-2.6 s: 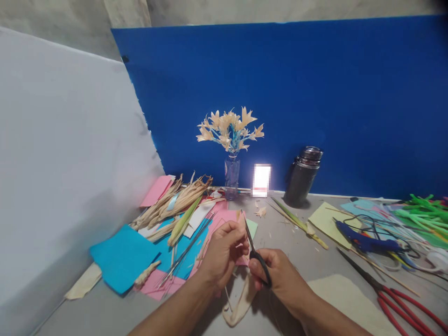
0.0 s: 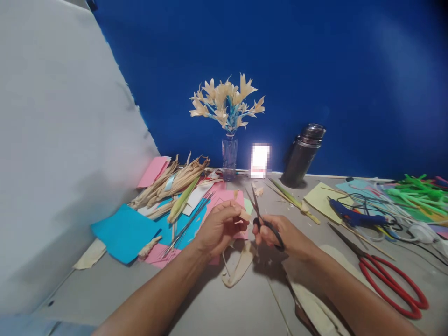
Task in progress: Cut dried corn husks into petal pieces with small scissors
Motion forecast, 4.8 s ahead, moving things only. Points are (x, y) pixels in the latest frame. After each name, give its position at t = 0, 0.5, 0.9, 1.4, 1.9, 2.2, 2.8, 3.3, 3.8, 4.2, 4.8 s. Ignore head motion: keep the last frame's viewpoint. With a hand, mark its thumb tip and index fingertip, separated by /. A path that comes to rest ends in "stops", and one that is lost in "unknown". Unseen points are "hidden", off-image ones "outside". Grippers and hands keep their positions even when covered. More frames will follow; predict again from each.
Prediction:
small black-handled scissors: (259, 218) (253, 232) (253, 232) (253, 225) (254, 221) (251, 226) (250, 226) (251, 225) (250, 228) (266, 210) (274, 210)
small corn husk petal piece: (244, 217) (236, 209) (236, 209) (234, 200) (246, 208) (243, 209) (243, 208) (240, 202) (240, 202) (247, 212) (258, 229)
left hand: (244, 211)/(240, 215) (237, 207)/(233, 211) (238, 206)/(233, 210) (238, 203)/(230, 205) (250, 214)/(243, 218) (249, 212)/(242, 218) (248, 212)/(241, 218) (247, 208)/(242, 213) (247, 210)/(242, 215) (251, 219)/(247, 222) (263, 232)/(256, 232)
right hand: (256, 233)/(257, 238) (249, 246)/(258, 257) (249, 246)/(261, 257) (251, 238)/(253, 249) (253, 233)/(251, 244) (249, 235)/(248, 246) (250, 238)/(251, 250) (250, 234)/(249, 251) (245, 238)/(253, 250) (252, 225)/(255, 228) (258, 228)/(260, 222)

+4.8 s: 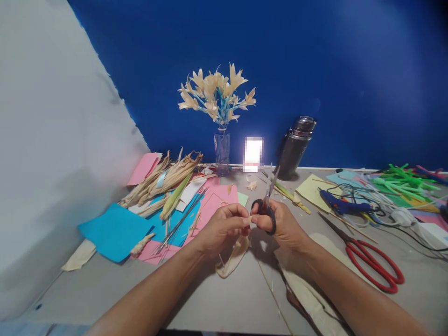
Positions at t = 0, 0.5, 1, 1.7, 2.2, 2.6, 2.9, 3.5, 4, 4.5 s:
small black-handled scissors: (266, 202) (267, 201) (270, 201) (254, 207) (264, 202) (266, 201) (267, 202) (244, 220) (244, 220) (249, 210)
small corn husk petal piece: (251, 220) (247, 217) (248, 215) (237, 206) (248, 214) (246, 214) (247, 211) (230, 196) stops
left hand: (255, 223)/(248, 224) (243, 211)/(250, 218) (252, 220)/(248, 220) (242, 208)/(236, 211) (252, 214)/(245, 217) (247, 213)/(238, 216) (250, 213)/(244, 216) (237, 203)/(232, 208) (237, 203)/(231, 208) (236, 206)/(232, 208)
right hand: (251, 220)/(253, 214) (251, 216)/(255, 212) (250, 214)/(254, 211) (243, 224)/(249, 222) (247, 219)/(252, 214) (251, 215)/(254, 210) (248, 213)/(255, 210) (235, 230)/(246, 241) (235, 231)/(247, 241) (244, 218)/(249, 234)

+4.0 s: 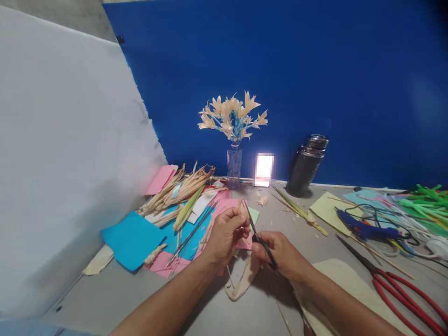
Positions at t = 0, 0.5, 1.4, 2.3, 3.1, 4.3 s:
small black-handled scissors: (256, 237) (262, 227) (255, 237) (279, 218) (283, 218) (296, 199)
small corn husk petal piece: (243, 211) (244, 210) (244, 215) (260, 227) (264, 233) hidden
left hand: (249, 219)/(244, 223) (248, 222)/(245, 223) (247, 222)/(245, 224) (259, 231)/(253, 231) (263, 231)/(254, 239) unknown
right hand: (248, 248)/(259, 260) (258, 234)/(262, 253) (252, 246)/(258, 265) (263, 231)/(264, 224) (267, 233)/(271, 227) (290, 202)/(299, 210)

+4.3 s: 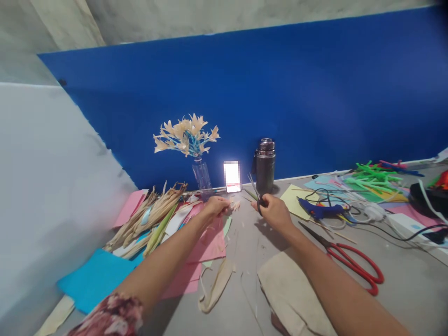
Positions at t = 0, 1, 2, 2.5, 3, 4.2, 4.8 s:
small black-handled scissors: (258, 199) (214, 241) (253, 209) (260, 214) (266, 228) hidden (245, 233)
tiny corn husk scrap: hidden hidden (214, 215) (214, 215) (214, 215) (222, 232) hidden
right hand: (253, 203)/(262, 208) (233, 256)/(233, 254) (259, 213)/(260, 212) (268, 216)/(272, 217) (277, 230)/(280, 234) (219, 232)/(224, 231) (235, 240)/(232, 244)

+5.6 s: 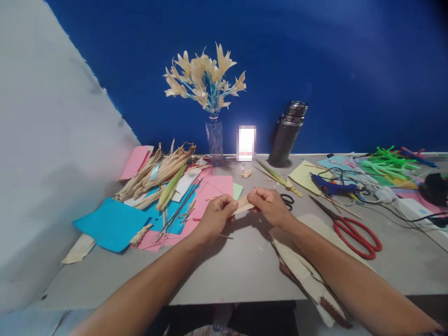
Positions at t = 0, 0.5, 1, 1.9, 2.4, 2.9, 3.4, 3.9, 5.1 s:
wide dried corn husk strip: (242, 207) (246, 204) (244, 199) (259, 197) (248, 203) (247, 203) (252, 202) (252, 199) (258, 203)
narrow corn husk strip: hidden hidden hidden (201, 207) (213, 219) (224, 230) (235, 240) stops
left hand: (240, 201)/(233, 211) (248, 211)/(244, 212) (247, 200)/(242, 204) (216, 184)/(208, 191) (249, 208)/(246, 210) (240, 212)/(242, 218) (247, 205)/(246, 209) (247, 207)/(243, 213) (248, 214)/(241, 218)
right hand: (248, 195)/(251, 207) (247, 192)/(250, 200) (243, 203)/(243, 207) (263, 184)/(268, 192) (251, 192)/(255, 200) (250, 195)/(253, 203) (251, 197)/(258, 206) (258, 188)/(260, 198) (250, 208)/(251, 206)

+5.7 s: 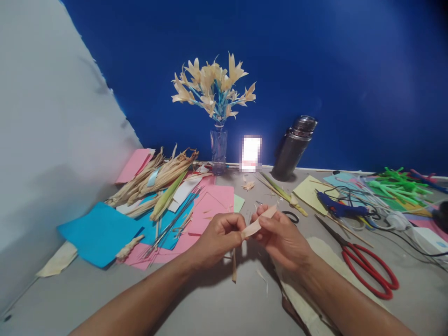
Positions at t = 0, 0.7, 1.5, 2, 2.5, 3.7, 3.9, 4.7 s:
wide dried corn husk strip: (258, 223) (254, 223) (259, 221) (265, 227) (270, 221) (269, 223) (272, 218) (267, 232)
left hand: (252, 235)/(241, 241) (247, 239)/(243, 238) (247, 234)/(243, 234) (244, 250)/(245, 242) (256, 232)/(246, 233) (253, 230)/(244, 233) (256, 231)/(247, 233) (247, 237)/(243, 238)
right hand: (260, 219)/(261, 217) (256, 219)/(257, 229) (255, 216)/(258, 226) (258, 215)/(260, 238) (249, 225)/(255, 228) (259, 227)/(256, 223) (252, 226)/(256, 224) (268, 230)/(265, 231)

